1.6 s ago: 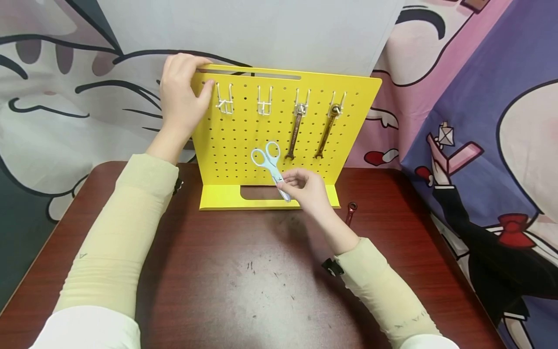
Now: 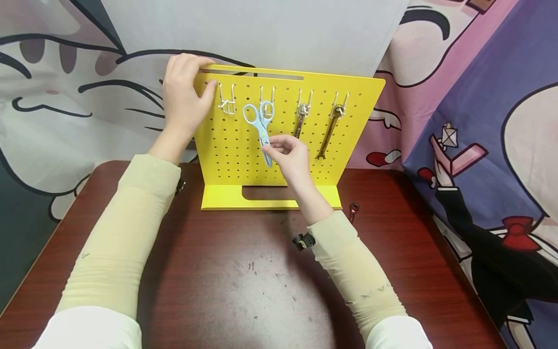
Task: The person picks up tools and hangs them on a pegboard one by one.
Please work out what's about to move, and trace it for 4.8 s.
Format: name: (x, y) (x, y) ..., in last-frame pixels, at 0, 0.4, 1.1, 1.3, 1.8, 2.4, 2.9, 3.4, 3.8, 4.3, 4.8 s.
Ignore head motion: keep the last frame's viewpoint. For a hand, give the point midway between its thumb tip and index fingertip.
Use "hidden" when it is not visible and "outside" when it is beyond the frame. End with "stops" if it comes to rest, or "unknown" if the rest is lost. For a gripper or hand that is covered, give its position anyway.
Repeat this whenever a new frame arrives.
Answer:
right hand: (264, 144) (261, 141) (262, 138) (263, 139) (268, 149) (283, 170) (300, 185) (318, 201) (334, 211) (344, 221) (348, 226)

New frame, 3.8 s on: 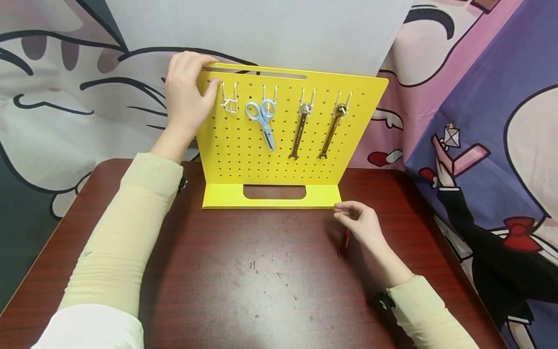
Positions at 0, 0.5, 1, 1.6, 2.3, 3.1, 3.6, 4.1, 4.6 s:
right hand: (336, 211) (346, 221) (350, 226) (352, 229) (352, 227) (351, 227) (354, 227) (355, 230) (358, 234)

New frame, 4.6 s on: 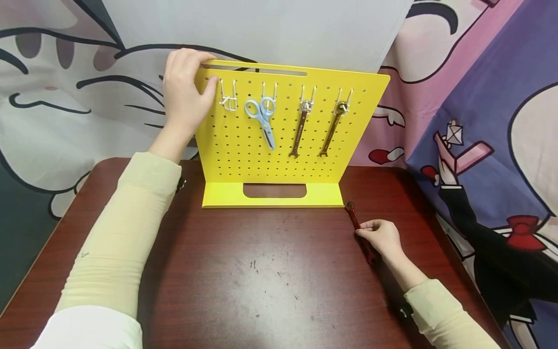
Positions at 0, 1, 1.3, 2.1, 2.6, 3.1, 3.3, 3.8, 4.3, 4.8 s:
red combination wrench: (359, 232) (361, 222) (351, 217) (314, 200) (289, 184) (269, 173) (261, 168) (243, 149) (238, 143) (239, 137)
right hand: (359, 233) (357, 221) (348, 217) (313, 201) (287, 186) (266, 173) (258, 168) (241, 150) (235, 143) (235, 138)

